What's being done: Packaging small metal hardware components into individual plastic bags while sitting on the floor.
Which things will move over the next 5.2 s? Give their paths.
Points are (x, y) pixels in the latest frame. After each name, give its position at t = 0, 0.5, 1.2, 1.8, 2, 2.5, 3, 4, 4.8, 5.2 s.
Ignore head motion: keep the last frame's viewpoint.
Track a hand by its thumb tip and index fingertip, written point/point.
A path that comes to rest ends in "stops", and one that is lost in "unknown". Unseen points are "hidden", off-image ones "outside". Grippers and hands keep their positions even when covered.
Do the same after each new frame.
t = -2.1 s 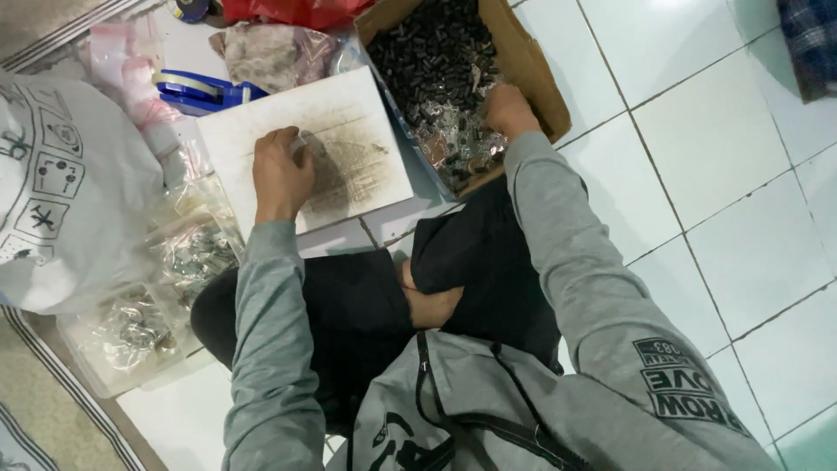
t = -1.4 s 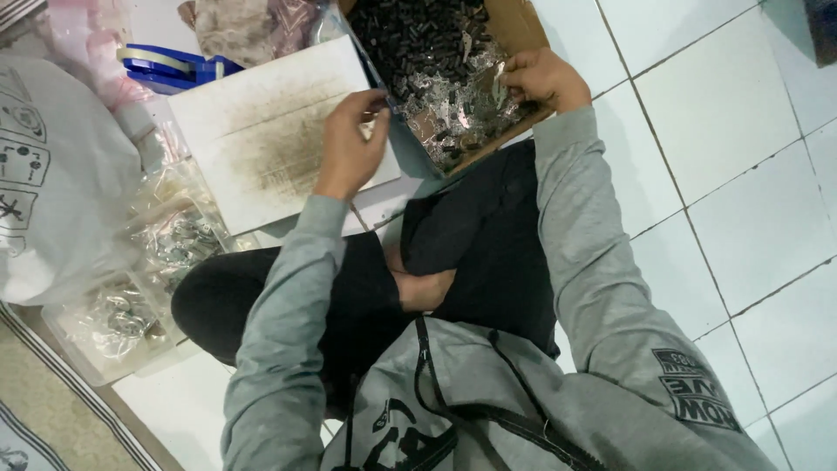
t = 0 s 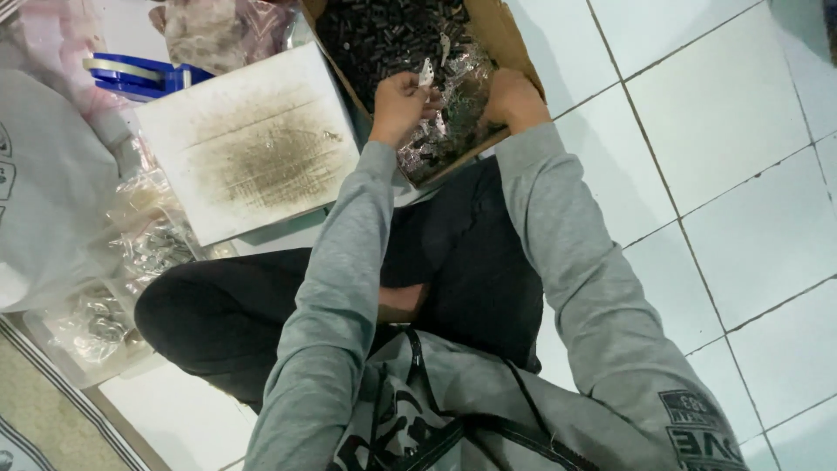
clear plastic bag of metal parts: (447, 118) (449, 117) (443, 126) (439, 135) (439, 135) (430, 131) (437, 138) (435, 138) (423, 129) (423, 129)
bunch of flat silver metal plates: (426, 75) (416, 77) (407, 78) (434, 89) (418, 79) (397, 75) (412, 90) (407, 80) (434, 82) (365, 57)
left hand: (425, 91)/(430, 85) (419, 94)/(423, 84) (415, 95)/(419, 85) (441, 103)/(443, 102) (422, 95)/(422, 85) (401, 88)/(405, 82) (416, 103)/(423, 101) (410, 90)/(406, 85) (422, 87)/(428, 83) (368, 69)/(366, 60)
right hand: (490, 123)/(506, 103) (484, 111)/(487, 102) (473, 119)/(482, 110) (450, 96)/(453, 97) (453, 104)/(463, 105) (457, 115)/(456, 108) (453, 103)/(459, 98) (451, 107)/(454, 117) (440, 68)/(445, 70) (402, 46)/(401, 37)

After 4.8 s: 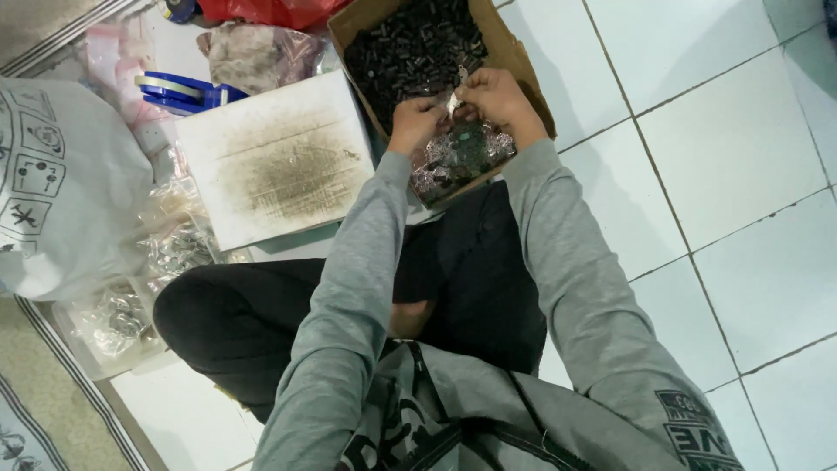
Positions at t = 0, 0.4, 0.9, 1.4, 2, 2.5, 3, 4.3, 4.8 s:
bunch of flat silver metal plates: (452, 103) (392, 76) (300, 146) (298, 142) (291, 138) stops
left hand: (441, 110)/(447, 107) (393, 89)/(392, 82) (310, 140)/(305, 139) (303, 141)/(301, 135) (280, 135)/(277, 131) (336, 151)/(333, 144) (383, 114)/(384, 105) (451, 80)/(455, 86) (444, 86)/(445, 79)
right hand: (459, 93)/(463, 95) (425, 71)/(425, 63) (316, 130)/(318, 130) (327, 121)/(330, 120) (361, 91)/(368, 88) (470, 74)/(488, 64) (467, 72)/(474, 64) (461, 80)/(461, 78) (499, 132)/(508, 115)

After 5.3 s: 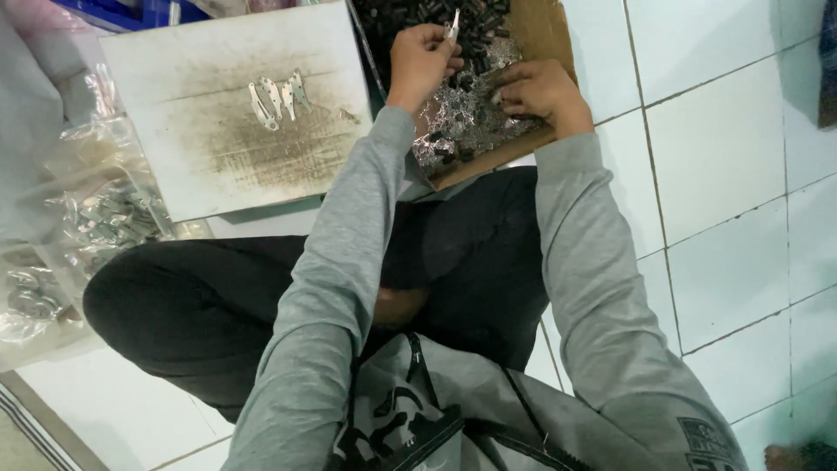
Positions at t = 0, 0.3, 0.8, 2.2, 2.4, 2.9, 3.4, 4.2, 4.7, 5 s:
small stack of flat silver metal plates: (452, 27) (453, 29) (455, 23) (455, 26) (443, 20) (449, 52) (452, 55) (456, 57) (455, 58) (445, 36)
left hand: (451, 41)/(454, 37) (450, 45)/(454, 37) (450, 39)/(455, 32) (453, 41)/(457, 38) (442, 38)/(450, 33) (449, 57)/(446, 52) (454, 65)/(444, 54) (457, 68)/(456, 59) (457, 69)/(452, 60) (451, 49)/(448, 42)
right hand: (505, 95)/(499, 83) (518, 128)/(536, 112) (512, 106)/(513, 102) (496, 110)/(500, 99) (484, 112)/(497, 79) (489, 99)/(488, 92) (496, 91)/(496, 94) (488, 87)/(496, 92) (487, 91)/(492, 91) (482, 73)/(483, 39)

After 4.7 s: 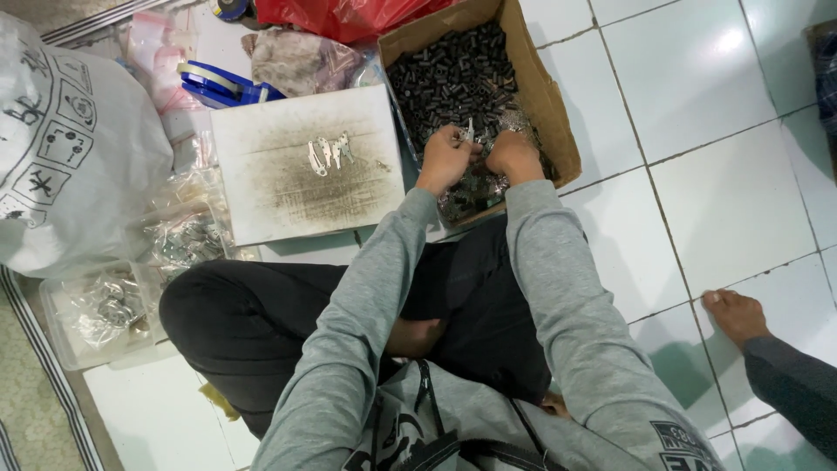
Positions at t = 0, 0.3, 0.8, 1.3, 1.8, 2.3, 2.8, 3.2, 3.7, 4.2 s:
small stack of flat silver metal plates: (467, 132) (457, 115) (439, 107) (429, 105) (414, 106) (402, 96) (397, 92) (386, 98) (386, 38) hidden
left hand: (468, 140)/(466, 135) (462, 125)/(461, 120) (449, 114)/(448, 112) (434, 112)/(434, 110) (422, 113)/(420, 111) (412, 103)/(408, 99) (407, 95)/(404, 97) (393, 102)/(394, 105) (390, 53)/(386, 52) (436, 104)/(437, 100)
right hand: (500, 160)/(505, 161) (491, 144)/(492, 118) (482, 138)/(469, 126) (480, 145)/(477, 125) (467, 162)/(465, 145) (443, 133)/(427, 105) (435, 130)/(417, 94) (468, 118)/(482, 104) (452, 116)/(445, 98) (469, 91)/(448, 51)

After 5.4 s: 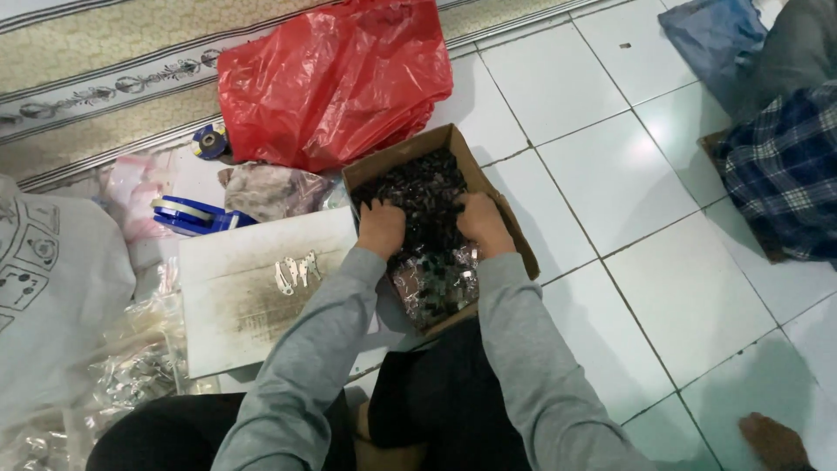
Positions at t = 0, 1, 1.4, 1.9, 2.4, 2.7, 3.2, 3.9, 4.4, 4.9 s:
small stack of flat silver metal plates: hidden (374, 244) (377, 246) (385, 242) (414, 236) (409, 234) (410, 236) (406, 235) (402, 236) (405, 227)
left hand: (391, 224)/(391, 222) (383, 249)/(381, 243) (388, 250)/(386, 244) (394, 248)/(392, 242) (422, 244)/(421, 240) (421, 243)/(420, 237) (421, 245)/(421, 241) (421, 244)/(420, 240) (413, 245)/(412, 240) (411, 231)/(404, 229)
right hand: (465, 213)/(455, 202) (445, 237)/(430, 237) (454, 265)/(459, 260) (461, 248)/(465, 245) (483, 252)/(486, 253) (477, 279)/(483, 270) (458, 296)/(462, 284) (454, 281)/(459, 272) (446, 262)/(441, 253) (420, 235)/(416, 232)

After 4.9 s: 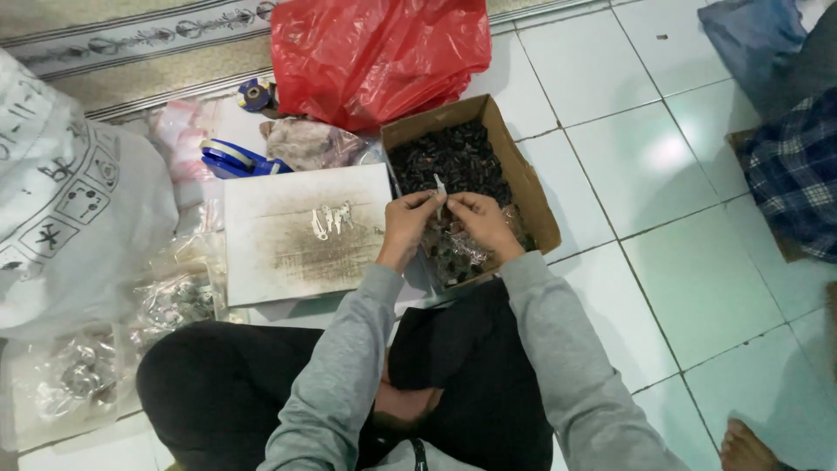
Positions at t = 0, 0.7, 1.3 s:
small stack of flat silver metal plates: (439, 190) (353, 223) (349, 214)
left hand: (442, 197)/(433, 196) (343, 222)/(340, 212) (347, 221)/(341, 214)
right hand: (449, 203)/(444, 200) (370, 224)/(368, 226) (472, 188)/(474, 185)

